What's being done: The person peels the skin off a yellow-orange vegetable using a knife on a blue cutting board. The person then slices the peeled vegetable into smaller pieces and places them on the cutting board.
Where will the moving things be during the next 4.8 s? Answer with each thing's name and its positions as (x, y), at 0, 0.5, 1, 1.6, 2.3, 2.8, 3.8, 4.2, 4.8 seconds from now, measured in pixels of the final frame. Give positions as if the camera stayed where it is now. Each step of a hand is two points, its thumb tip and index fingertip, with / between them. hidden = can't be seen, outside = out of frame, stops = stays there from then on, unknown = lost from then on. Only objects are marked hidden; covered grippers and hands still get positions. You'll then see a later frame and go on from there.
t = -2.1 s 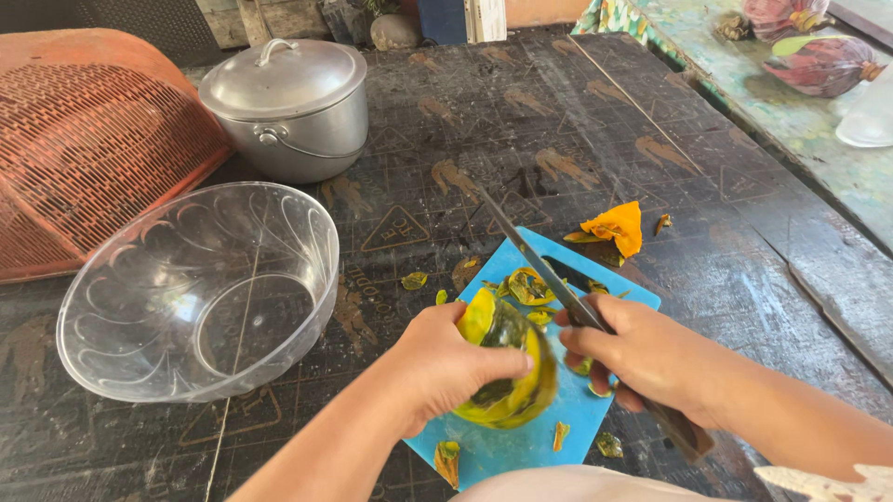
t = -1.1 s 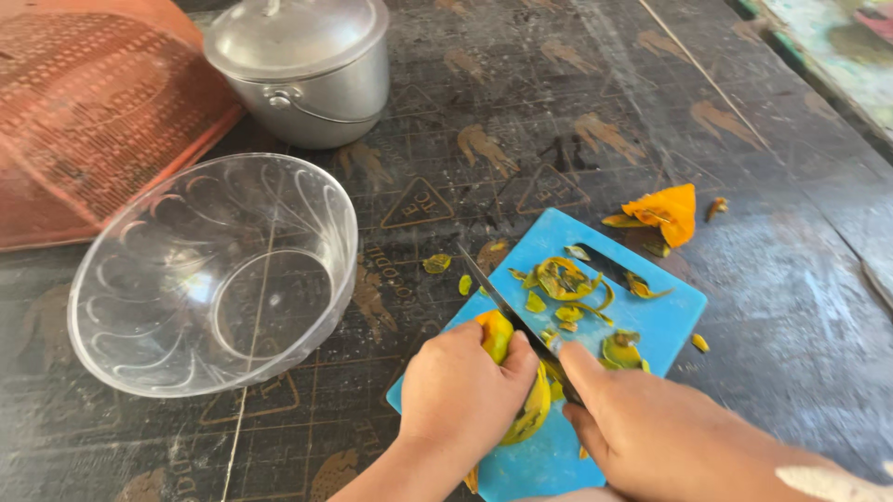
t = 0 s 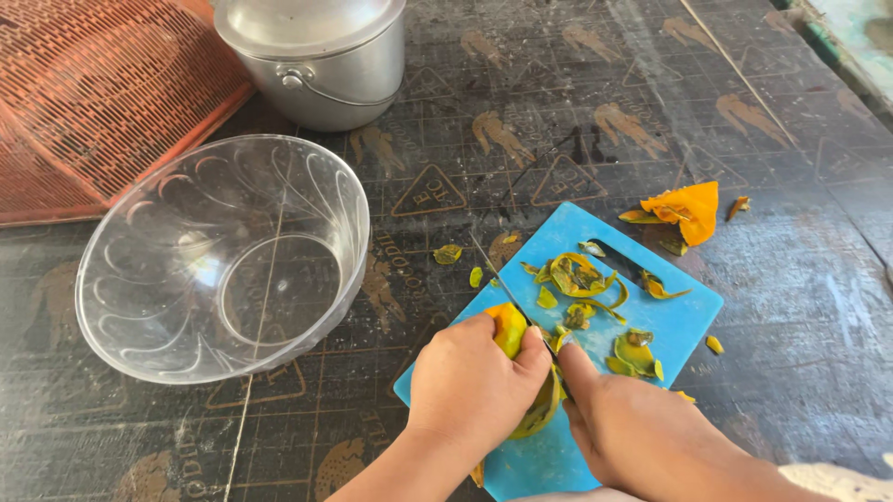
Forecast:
kitchen knife with dark handle: (527, 318) (502, 297) (547, 355) (521, 339) (576, 495) (575, 488) (660, 388) (748, 420) (697, 343)
large curved squash piece: (526, 374) (519, 378) (517, 382) (494, 384) (382, 262) (450, 318) (491, 279) (498, 328) (506, 347)
green-yellow squash peelings: (578, 282) (578, 282) (578, 282) (578, 282) (578, 282) (634, 280) (684, 296) (674, 294) (687, 280)
left hand: (537, 333)/(502, 354) (530, 330)/(496, 351) (520, 331)/(485, 354) (513, 331)/(476, 356) (364, 195)/(354, 222) (449, 252)/(437, 276) (507, 226)/(480, 253) (515, 272)/(490, 304) (526, 298)/(492, 321)
right hand: (580, 413)/(577, 374) (570, 383)/(561, 352) (610, 450)/(586, 370) (570, 393)/(553, 353) outside outside/(714, 499) (688, 431)/(705, 451) (744, 469)/(767, 485) (718, 391)/(749, 417)

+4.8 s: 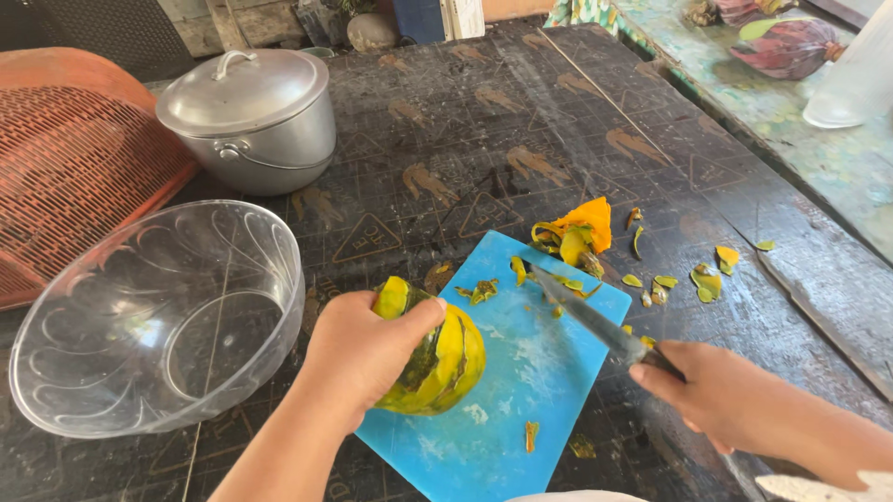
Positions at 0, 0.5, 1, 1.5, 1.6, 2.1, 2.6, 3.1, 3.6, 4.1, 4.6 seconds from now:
kitchen knife with dark handle: (611, 336) (612, 417) (562, 318) (546, 328) (531, 325) (507, 316) (528, 275) (546, 271) (604, 286) (573, 295) (504, 296)
large curved squash piece: (430, 353) (402, 367) (426, 365) (464, 354) (460, 362) (464, 349) (457, 347) (463, 308) (432, 239) (417, 312) (456, 312)
green-yellow squash peelings: (569, 275) (562, 275) (563, 282) (543, 252) stops
left hand: (439, 306)/(418, 333) (410, 317)/(391, 349) (445, 346)/(411, 341) (481, 333)/(444, 326) (465, 304)/(438, 330) (458, 297)/(438, 331) (461, 286)/(448, 324) (419, 272)/(455, 319) (400, 238)/(371, 192) (437, 302)/(419, 247) (439, 312)/(434, 266)
right hand: (632, 375)/(663, 396) (657, 456)/(678, 471) (551, 335)/(568, 358) (573, 380)/(582, 370) (558, 376)/(572, 374) (527, 353)/(558, 358) (549, 320)/(570, 316) (518, 294)/(522, 298) (605, 311)/(596, 325) (565, 333)/(576, 346) (515, 324)/(530, 361)

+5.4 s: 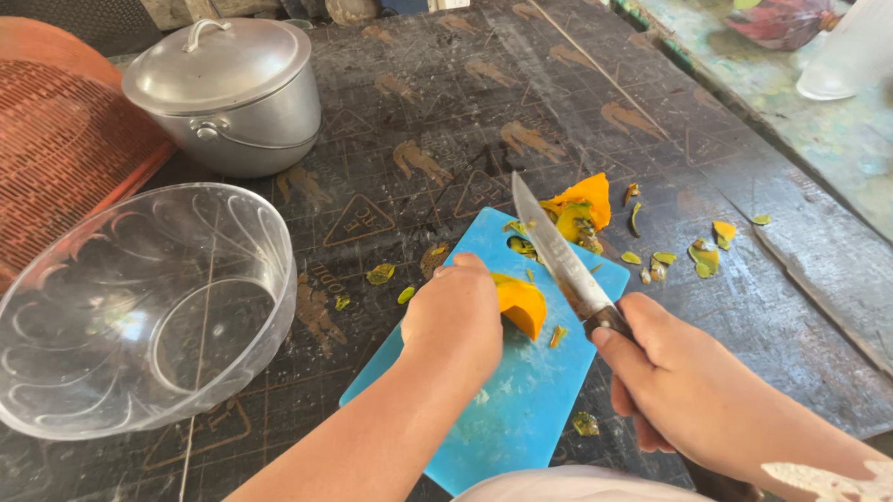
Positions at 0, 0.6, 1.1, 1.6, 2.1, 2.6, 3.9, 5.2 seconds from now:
kitchen knife with dark handle: (576, 279) (503, 327) (598, 226) (540, 217) (574, 246) (708, 202) (599, 193) (517, 214)
large curved squash piece: (511, 303) (498, 296) (473, 333) (482, 347) stops
small triangular squash wedge: hidden hidden (515, 274) (518, 278) (567, 278) (604, 245) (588, 201) (527, 194)
left hand: (479, 317)/(465, 276) (481, 331)/(456, 295) (495, 362)/(464, 279) (576, 291)/(571, 312) (540, 238)/(553, 272) (590, 237)/(593, 236) (536, 152)/(564, 174) (462, 193)/(537, 151)
right hand: (598, 339)/(619, 358) (480, 361)/(503, 364) (544, 280)/(583, 260) (529, 290)/(561, 221) (591, 307)/(597, 298) (684, 264)/(677, 243) (707, 219)/(613, 182) (617, 252)/(569, 174)

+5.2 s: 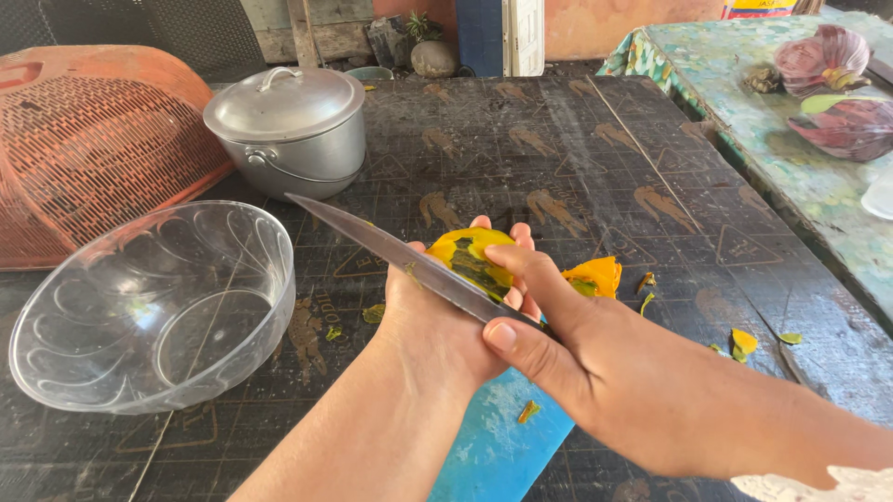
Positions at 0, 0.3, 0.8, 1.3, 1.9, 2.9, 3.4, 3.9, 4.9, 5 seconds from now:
kitchen knife with dark handle: (440, 282) (432, 278) (549, 216) (451, 273) (488, 258) (493, 282) (430, 282) (415, 265) (491, 279) (471, 279)
small triangular squash wedge: (472, 264) (471, 267) (492, 276) (469, 253) (494, 247) (506, 289) (484, 282) (484, 278) (501, 291) (496, 295)
left hand: (415, 253)/(483, 227) (414, 245)/(486, 230) (424, 241)/(502, 226) (410, 218)/(479, 211) (420, 199)/(511, 196) (461, 236)/(515, 236) (442, 239)/(524, 234) (449, 238)/(496, 246) (432, 239)/(507, 239) (439, 240)/(501, 241)
right hand: (507, 334)/(507, 253) (481, 314)/(503, 241) (561, 224)/(542, 256) (509, 311)/(520, 241) (540, 297)/(532, 232) (534, 291)/(515, 253) (497, 321)/(513, 266) (477, 310)/(528, 299) (544, 286)/(525, 281) (524, 299)/(503, 257)

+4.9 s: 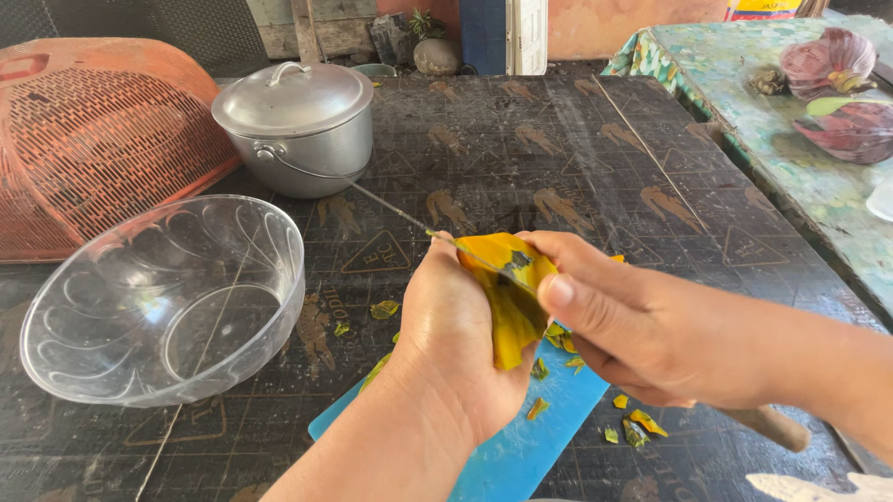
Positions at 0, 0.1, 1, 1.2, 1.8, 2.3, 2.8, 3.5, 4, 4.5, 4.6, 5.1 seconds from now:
kitchen knife with dark handle: (502, 276) (484, 275) (454, 305) (455, 313) (437, 336) (440, 332) (479, 322) (531, 323) (553, 303) (503, 326) (489, 319) (531, 312)
small triangular squash wedge: (512, 289) (507, 292) (503, 338) (504, 349) (493, 371) (492, 373) (499, 363) (510, 310) (492, 320) (512, 313) (505, 312) (492, 303)
left hand: (443, 235)/(518, 237) (451, 236)/(513, 238) (478, 294)/(496, 296) (481, 299)/(507, 298) (469, 325)/(501, 317) (467, 329)/(495, 323) (456, 319)/(506, 320) (529, 303)/(523, 309) (494, 330)/(525, 328) (527, 352)/(523, 375) (535, 351)/(527, 375) (492, 292)/(486, 289)
right hand: (557, 284)/(535, 279) (538, 296)/(514, 255) (519, 350)/(514, 309) (526, 359)/(499, 312) (502, 361)/(524, 363) (488, 354)/(512, 348) (517, 329)/(523, 371) (538, 301)/(542, 363) (577, 305)/(562, 336) (571, 359)/(552, 301) (560, 357)/(546, 299) (552, 294)/(546, 359)

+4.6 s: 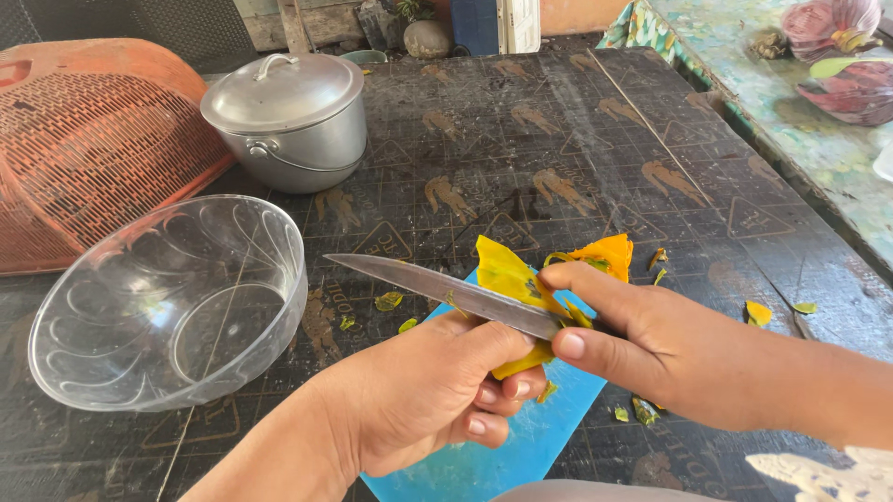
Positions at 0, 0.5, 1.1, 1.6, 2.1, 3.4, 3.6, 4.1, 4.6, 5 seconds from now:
kitchen knife with dark handle: (495, 307) (537, 298) (609, 185) (536, 271) (468, 282) (612, 323) (594, 325) (569, 325) (589, 353) (560, 340)
large curved squash piece: (394, 398) (394, 398) (394, 398) (394, 398) (394, 398) (394, 398) (394, 398) (421, 381) (502, 379) (461, 394)
small triangular squash wedge: (512, 300) (498, 291) (494, 267) (482, 291) (485, 271) (443, 262) (425, 263) (411, 271) stops
left hand: (545, 337)/(538, 362) (497, 280)/(490, 277) (441, 180)/(542, 230) (429, 214)/(515, 227) (427, 220)/(511, 211) (452, 248)/(441, 245) (436, 243)/(427, 249) (398, 409)/(398, 326) (475, 400)/(442, 363) (469, 407)/(439, 392)
right hand: (570, 341)/(553, 283) (558, 278)/(555, 344) (575, 217)/(583, 213) (522, 281)/(529, 318) (528, 305)/(508, 209) (624, 312)/(607, 314) (592, 303)/(606, 310) (570, 345)/(587, 320) (599, 389)/(583, 347) (573, 374)/(582, 361)

